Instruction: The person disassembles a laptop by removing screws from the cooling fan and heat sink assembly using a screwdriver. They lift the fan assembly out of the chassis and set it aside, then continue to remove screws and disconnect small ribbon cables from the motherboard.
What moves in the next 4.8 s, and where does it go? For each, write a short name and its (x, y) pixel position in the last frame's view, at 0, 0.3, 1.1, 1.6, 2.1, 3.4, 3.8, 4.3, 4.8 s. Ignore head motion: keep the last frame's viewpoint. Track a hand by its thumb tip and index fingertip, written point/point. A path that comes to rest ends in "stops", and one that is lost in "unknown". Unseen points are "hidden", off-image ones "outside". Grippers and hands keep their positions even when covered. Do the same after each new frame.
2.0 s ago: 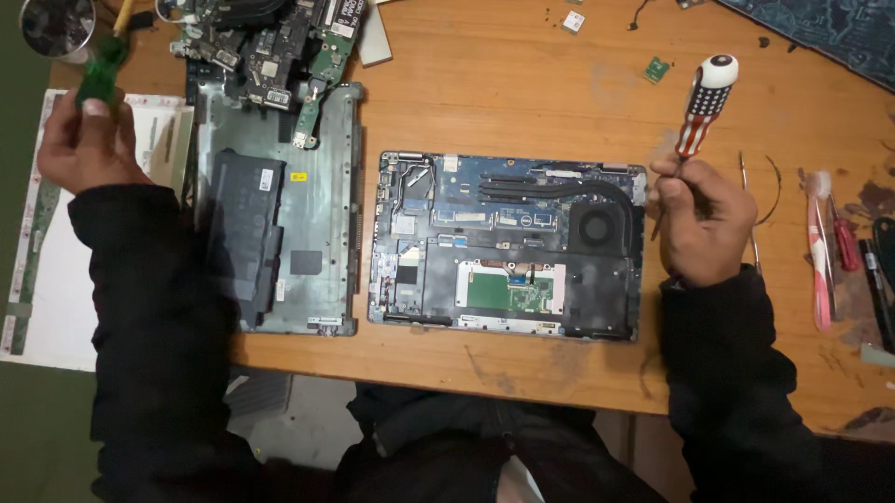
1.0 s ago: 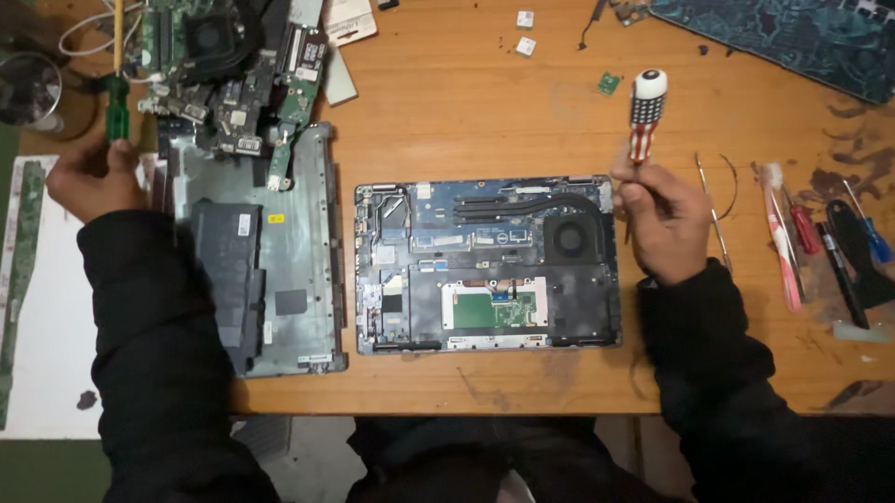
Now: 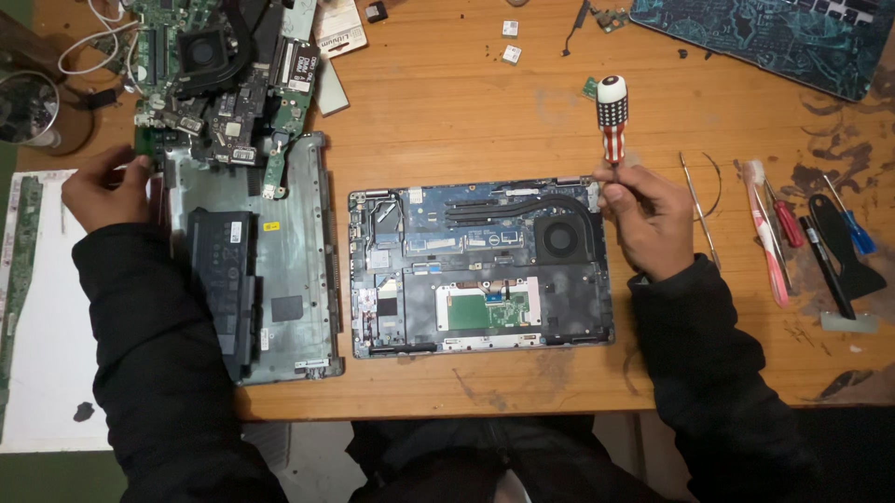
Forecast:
stars-and-stripes handled screwdriver: (614, 142) (612, 144) (757, 113) (643, 200) (620, 196) (596, 182) (596, 192) (577, 207) (581, 232)
left hand: (143, 169)/(132, 152) (134, 164)/(121, 147) (452, 376)/(457, 362) (479, 208)/(474, 211) (543, 240)/(547, 232) (548, 245)/(549, 237) (547, 248)/(549, 237) (549, 253)/(552, 231) (547, 249)/(548, 243)
right hand: (606, 188)/(597, 173) (611, 184)/(603, 169) (706, 166)/(691, 166) (577, 220)/(586, 220) (571, 227)/(574, 231) (568, 213)/(556, 212) (570, 216)/(562, 225) (560, 237)/(543, 228) (553, 257)/(574, 219)

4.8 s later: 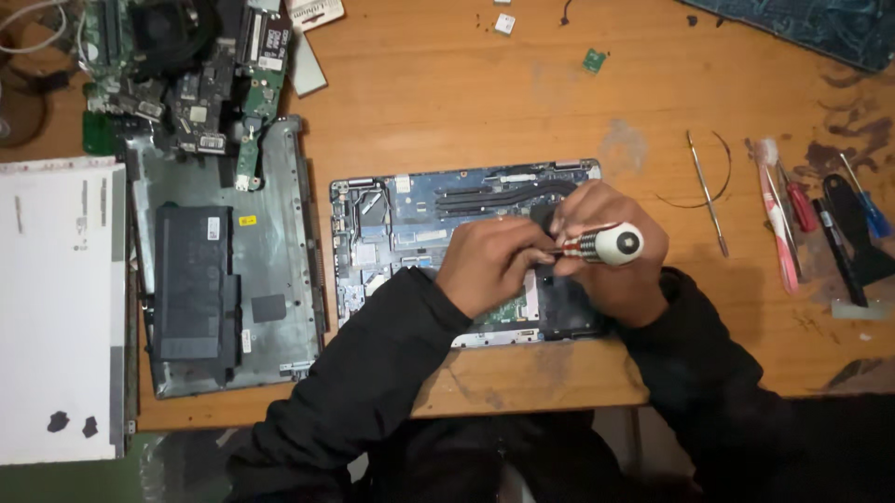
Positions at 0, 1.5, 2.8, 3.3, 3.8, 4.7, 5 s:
stars-and-stripes handled screwdriver: (582, 247) (639, 182) (690, 165) (668, 180) (662, 183) (636, 159) (646, 168)
left hand: (542, 258)/(544, 252) (537, 259)/(543, 237) (281, 299)/(280, 287) (515, 213)/(520, 202) (564, 212)/(573, 201) (577, 206)/(579, 195) (578, 213)/(588, 194)
right hand: (551, 273)/(575, 233) (597, 219)/(584, 215) (626, 197)/(625, 193) (621, 190)/(619, 188) (615, 193)/(615, 191) (600, 194)/(610, 170) (597, 187)/(615, 181)

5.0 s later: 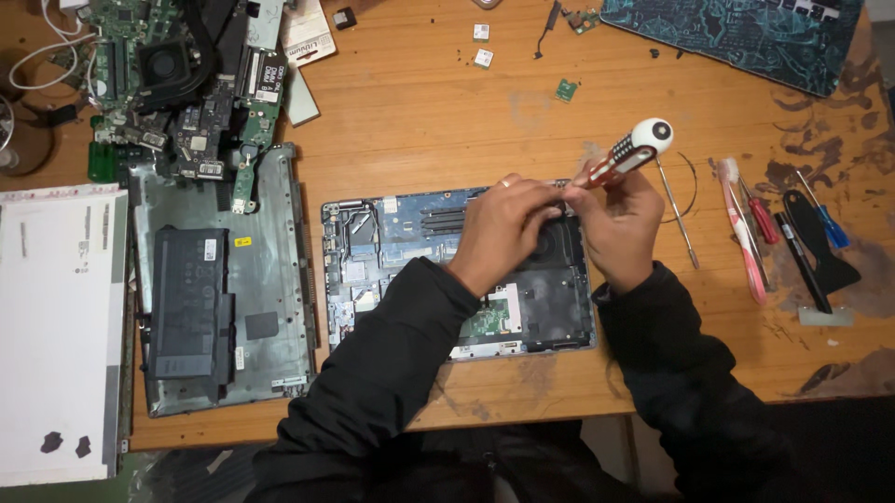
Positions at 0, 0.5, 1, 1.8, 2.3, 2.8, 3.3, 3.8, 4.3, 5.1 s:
stars-and-stripes handled screwdriver: (610, 168) (590, 162) (603, 148) (722, 147) (664, 141) (627, 140) (644, 131) (651, 130) stops
left hand: (553, 212)/(560, 194) (554, 206)/(545, 196) (561, 205)/(553, 193) (552, 202)/(549, 200) (254, 306)/(248, 313) (270, 324)/(262, 310) (514, 221)/(511, 218) (513, 223)/(511, 218) (522, 215)/(514, 215) (527, 222)/(514, 221)
right hand: (568, 187)/(583, 181) (567, 187)/(563, 182) (573, 192)/(583, 172) (645, 171)/(650, 161) (606, 183)/(607, 173) (585, 184)/(586, 175) (598, 178)/(599, 161) (602, 177)/(605, 161) stops

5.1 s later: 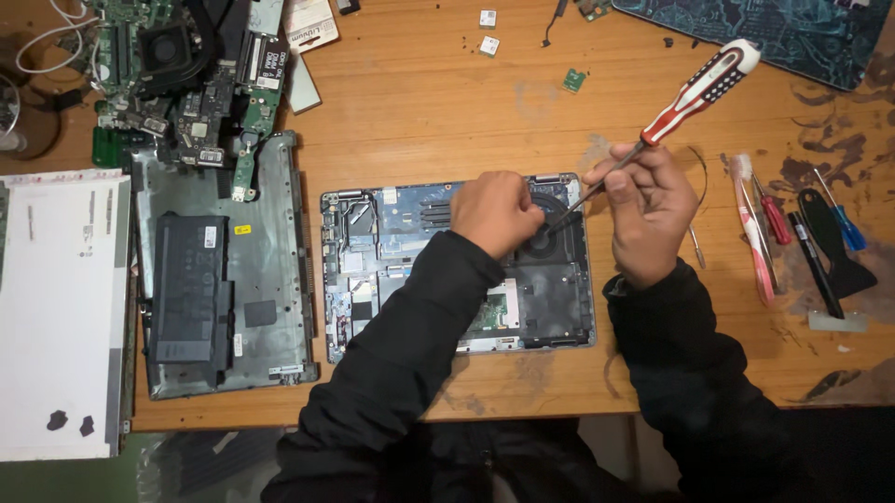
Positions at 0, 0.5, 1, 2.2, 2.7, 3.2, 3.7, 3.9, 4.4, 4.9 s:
stars-and-stripes handled screwdriver: (668, 119) (661, 122) (677, 118) (706, 116) (713, 116) (714, 118) (712, 110) (709, 123) (617, 142) (603, 97)
left hand: (533, 214)/(520, 213) (533, 211)/(522, 208) (532, 204)/(521, 203) (533, 211)/(519, 211) (538, 221)/(522, 218) (538, 218)/(522, 217) (522, 232)/(540, 215) (521, 222)/(517, 212) (476, 296)/(454, 183) (496, 275)/(452, 181)
right hand: (612, 172)/(616, 153) (608, 175)/(612, 156) (617, 171)/(625, 153) (635, 168)/(644, 149) (642, 167)/(651, 148) (648, 165)/(657, 151) (645, 162)/(651, 147) (640, 163)/(652, 149) (567, 170)/(576, 160) (550, 137)/(560, 131)

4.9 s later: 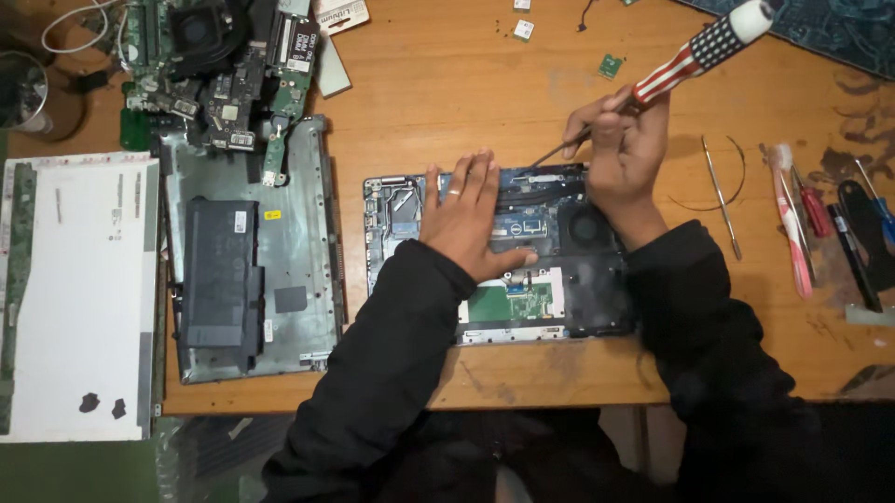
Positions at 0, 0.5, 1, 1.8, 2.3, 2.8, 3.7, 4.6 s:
stars-and-stripes handled screwdriver: (663, 78) (671, 76) (650, 85) (603, 121) (561, 134) (554, 126) stops
left hand: (529, 262)/(488, 164) (282, 261)/(183, 169) (166, 357)/(114, 347) (504, 152)/(499, 148) (519, 184)/(526, 170) (516, 182)/(525, 164) (528, 178)/(510, 167) (525, 283)/(481, 270)
right hand: (603, 120)/(610, 113) (615, 115)/(619, 107) (598, 124)/(600, 116) (564, 152)/(576, 139) (530, 165)/(543, 156) (530, 159)/(535, 146) (533, 162)/(541, 142) (528, 168)/(528, 161)

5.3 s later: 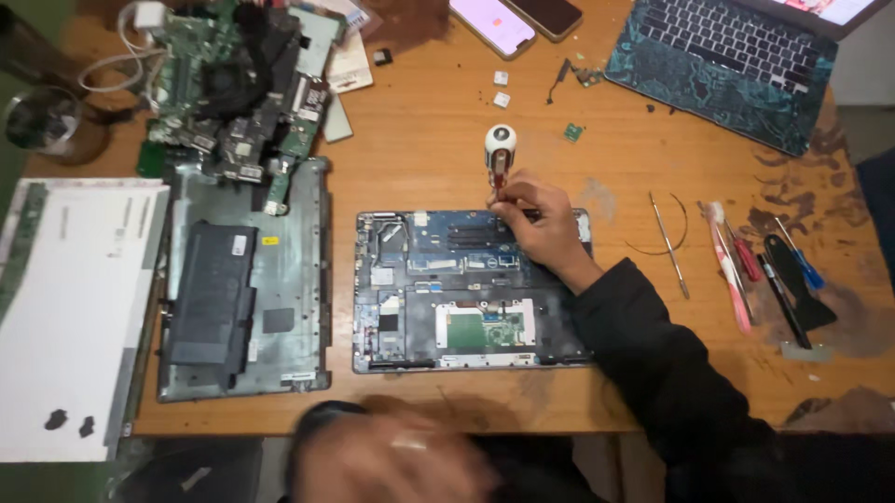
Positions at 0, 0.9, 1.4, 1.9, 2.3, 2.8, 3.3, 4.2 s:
stars-and-stripes handled screwdriver: (499, 169) (522, 150) (531, 147) (547, 147) (531, 152) (534, 161) (553, 185) (528, 188)
left hand: (473, 450)/(461, 437) (503, 211)/(500, 199) (509, 210)/(505, 199) (510, 215)/(504, 201) (510, 223)/(505, 210) (512, 226)/(502, 214) stops
right hand: (497, 203)/(501, 201) (508, 194)/(502, 191) (521, 188)/(512, 175) (522, 187)/(519, 173) (520, 193)/(513, 183) (514, 204)/(514, 188) (533, 203)/(540, 184) (522, 204)/(509, 205)

